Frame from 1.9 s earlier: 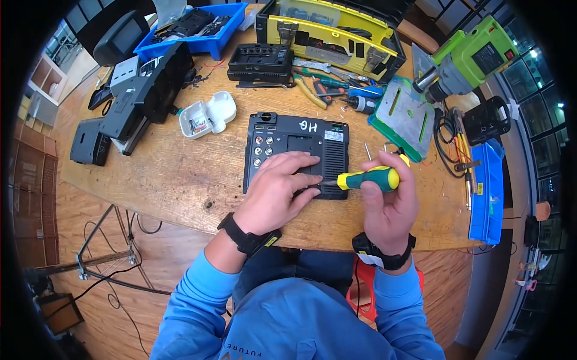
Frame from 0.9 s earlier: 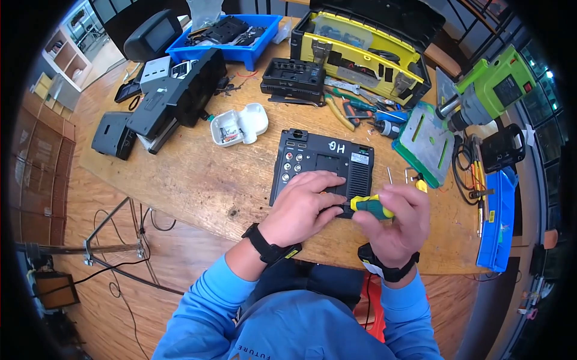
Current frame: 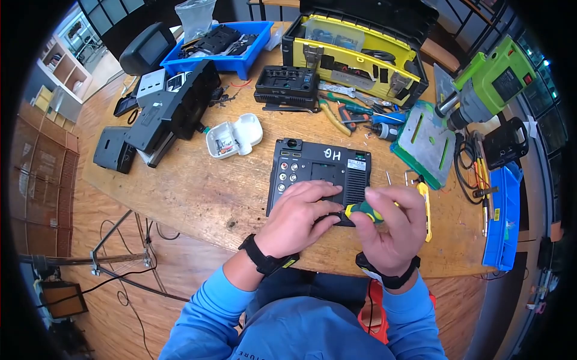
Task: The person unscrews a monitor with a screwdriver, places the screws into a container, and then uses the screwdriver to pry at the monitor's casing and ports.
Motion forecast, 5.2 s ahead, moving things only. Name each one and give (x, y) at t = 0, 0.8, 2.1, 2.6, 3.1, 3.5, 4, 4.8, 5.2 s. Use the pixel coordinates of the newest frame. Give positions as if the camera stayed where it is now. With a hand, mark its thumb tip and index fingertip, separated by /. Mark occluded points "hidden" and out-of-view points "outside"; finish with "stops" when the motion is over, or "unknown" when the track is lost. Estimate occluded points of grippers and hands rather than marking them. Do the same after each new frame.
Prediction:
right hand: (355, 216)/(364, 195) (353, 219)/(362, 188) (350, 217)/(358, 186) (358, 217)/(368, 187) (371, 218)/(375, 192) (358, 222)/(371, 197) stops

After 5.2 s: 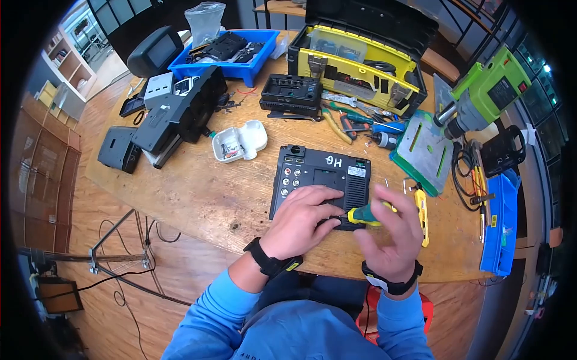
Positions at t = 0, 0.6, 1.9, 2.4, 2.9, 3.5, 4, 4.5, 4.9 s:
green and yellow screwdriver: (364, 214) (363, 215) (365, 216) (369, 215) (377, 207) (393, 211) (396, 212) (390, 215) (382, 215)
right hand: (356, 227)/(366, 202) (366, 226)/(370, 210) (364, 224)/(371, 198) (371, 222)/(379, 191) (380, 213)/(400, 184) (400, 217)/(423, 193) (403, 219)/(426, 196) (395, 222)/(419, 199) (382, 222)/(403, 198)

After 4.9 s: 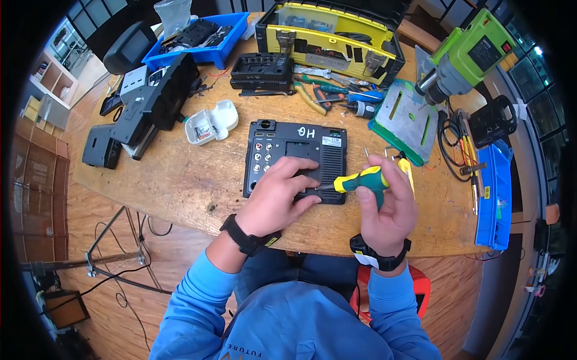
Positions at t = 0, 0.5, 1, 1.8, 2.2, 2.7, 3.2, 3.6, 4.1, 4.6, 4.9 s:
green and yellow screwdriver: (355, 182) (343, 192) (338, 187) (338, 181) (336, 188) (338, 181) (337, 173) (356, 167) (361, 172) (372, 171) (371, 170)
left hand: (315, 202)/(315, 187) (313, 201)/(314, 186) (314, 201)/(313, 186) (315, 201)/(315, 184) (314, 201)/(314, 185) (313, 197)/(316, 184) (313, 193)/(314, 183) (313, 193)/(312, 182) (315, 194)/(316, 186) (312, 183)/(306, 176) (239, 121)/(233, 121)
right hand: (357, 190)/(377, 162) (335, 211)/(341, 190) (344, 199)/(349, 176) (341, 190)/(341, 168) (340, 193)/(344, 174) (348, 191)/(347, 170) (333, 186)/(339, 162) (352, 177)/(371, 156) (366, 180)/(390, 160) (379, 179)/(405, 162) (382, 177)/(407, 158)

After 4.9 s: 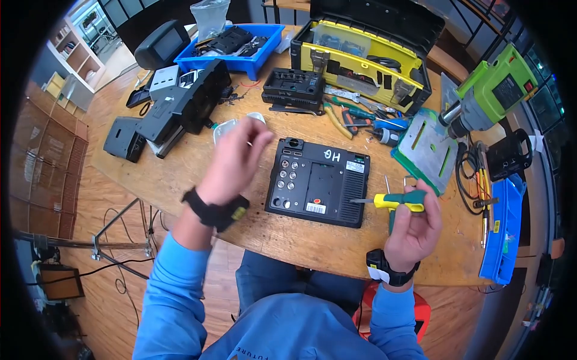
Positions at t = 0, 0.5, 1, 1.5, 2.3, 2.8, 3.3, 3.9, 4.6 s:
green and yellow screwdriver: (390, 201) (378, 184) stops
left hand: (271, 138)/(265, 138) (251, 128)/(248, 127) (236, 131)/(233, 127) (239, 135)/(238, 132) (241, 138)/(237, 135) (239, 136)/(239, 138) (239, 149)/(241, 143) (234, 155)/(240, 135) (239, 138)/(240, 135)
right hand: (400, 208)/(425, 193) (388, 193)/(413, 174) (381, 194)/(403, 176) (382, 194)/(404, 177) (382, 196)/(404, 177) (384, 198)/(406, 177) (385, 198)/(407, 176) stops

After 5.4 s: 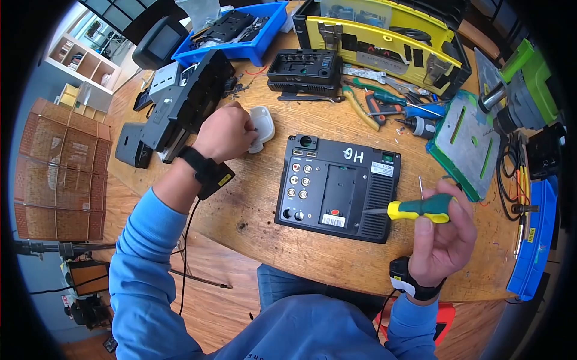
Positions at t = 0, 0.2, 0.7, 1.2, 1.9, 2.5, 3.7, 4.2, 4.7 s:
green and yellow screwdriver: (407, 210) (407, 210) (407, 209) (406, 209) (407, 208) (408, 208) (395, 196) (393, 198) (400, 199)
left hand: (251, 137)/(246, 132) (252, 136)/(247, 132) (249, 130)/(245, 128) (241, 107)/(236, 109) (259, 118)/(269, 113) (273, 130)/(288, 117) (317, 144)/(326, 131) (316, 146)/(323, 133) (309, 146)/(317, 134)
right hand: (418, 220)/(450, 200) (418, 220)/(449, 200) (417, 220)/(448, 200) (419, 219)/(451, 199) (422, 217)/(455, 197) (419, 216)/(451, 198) (391, 229)/(444, 231) (389, 230)/(439, 233) (395, 232)/(449, 236)

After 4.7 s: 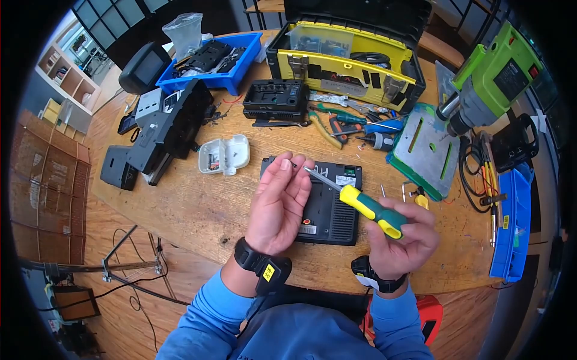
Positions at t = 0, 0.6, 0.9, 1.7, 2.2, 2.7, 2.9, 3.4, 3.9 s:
green and yellow screwdriver: (357, 200) (349, 201) (343, 201) (352, 202) (352, 202) (355, 202) (355, 203) (357, 203) (314, 221)
small black screw: (295, 166) (298, 169) (297, 168) hidden hidden (236, 150) stops
left hand: (280, 165)/(286, 155) (286, 168)/(289, 157) (285, 169)/(287, 156) (223, 152)/(224, 147) (230, 147)/(230, 143) (229, 168)/(230, 162) (231, 169)/(230, 164) (231, 172)/(233, 164) (275, 237)/(274, 218)
right hand: (357, 229)/(404, 224) (352, 232)/(388, 233) (347, 234)/(381, 238) (359, 226)/(399, 217) (361, 225)/(399, 216) (364, 224)/(403, 216) (364, 224)/(403, 216) (364, 217)/(402, 195) (319, 235)/(341, 200)

